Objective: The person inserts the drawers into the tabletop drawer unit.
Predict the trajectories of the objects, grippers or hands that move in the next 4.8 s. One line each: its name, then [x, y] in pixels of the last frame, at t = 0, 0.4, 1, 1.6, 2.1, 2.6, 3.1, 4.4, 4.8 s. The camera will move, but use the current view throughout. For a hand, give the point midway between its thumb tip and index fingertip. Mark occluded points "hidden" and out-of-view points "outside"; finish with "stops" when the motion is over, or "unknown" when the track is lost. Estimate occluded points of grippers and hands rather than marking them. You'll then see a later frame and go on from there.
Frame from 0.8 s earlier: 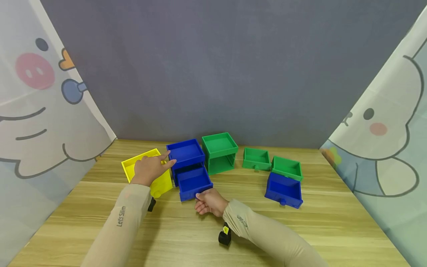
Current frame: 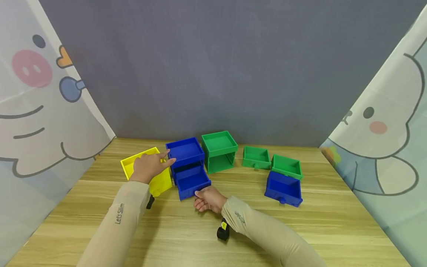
right hand: [192, 201] [190, 199] [191, 200] [189, 196] [188, 194] [188, 195] [188, 195] [190, 189] [188, 187]

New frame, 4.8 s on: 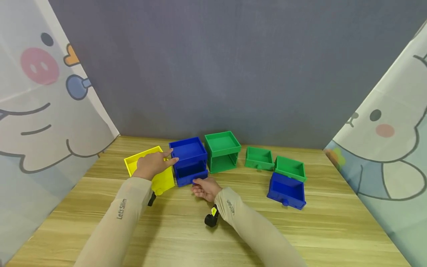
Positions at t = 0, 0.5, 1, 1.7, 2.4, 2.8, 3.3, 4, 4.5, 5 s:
blue plastic drawer: [287, 191] [287, 191] [287, 191] [287, 191] [287, 191] [287, 191] [287, 191] [286, 188] [280, 190] [263, 189]
right hand: [190, 186] [189, 183] [194, 184] [246, 193] [275, 203] [283, 206] [288, 207] [285, 205] [279, 208] [262, 209]

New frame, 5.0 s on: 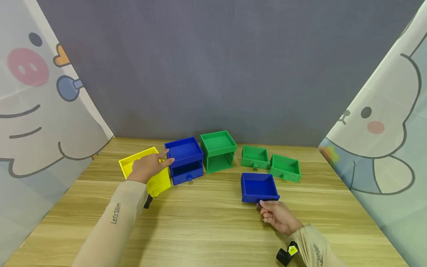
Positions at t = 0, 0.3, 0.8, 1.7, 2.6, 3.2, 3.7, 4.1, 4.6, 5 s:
blue plastic drawer: [260, 188] [252, 188] [236, 187] [211, 185] [196, 182] [194, 179] stops
right hand: [259, 207] [252, 208] [238, 209] [213, 206] [199, 202] [195, 198] stops

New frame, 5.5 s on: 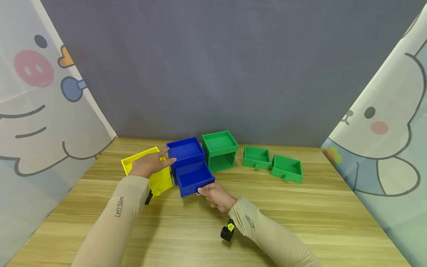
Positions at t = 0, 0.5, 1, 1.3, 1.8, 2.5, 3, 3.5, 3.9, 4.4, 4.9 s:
right hand: [195, 198] [195, 198] [195, 197] [193, 196] [192, 191] [190, 187] [192, 186] [191, 183] stops

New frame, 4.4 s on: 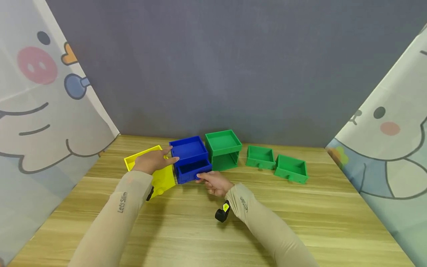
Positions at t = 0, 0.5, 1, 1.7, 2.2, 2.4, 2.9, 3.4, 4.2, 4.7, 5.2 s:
left hand: [171, 155] [171, 154] [170, 153] [170, 153] [170, 153] [170, 153] [170, 152] [182, 149] [215, 154] [212, 154] [211, 154]
right hand: [194, 181] [193, 180] [192, 181] [189, 177] [188, 174] [188, 172] [188, 172] [219, 174] [261, 170] stops

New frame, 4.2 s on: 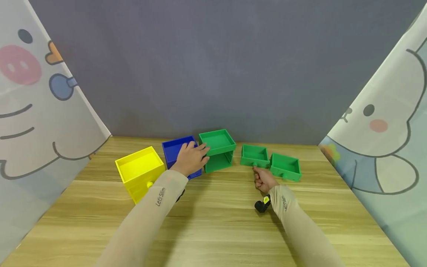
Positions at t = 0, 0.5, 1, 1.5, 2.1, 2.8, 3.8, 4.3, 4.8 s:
green plastic drawer: [255, 156] [254, 156] [254, 158] [253, 162] [248, 171] [235, 175] [223, 172] stops
right hand: [255, 169] [253, 167] [253, 167] [252, 173] [251, 187] [238, 191] [224, 187] stops

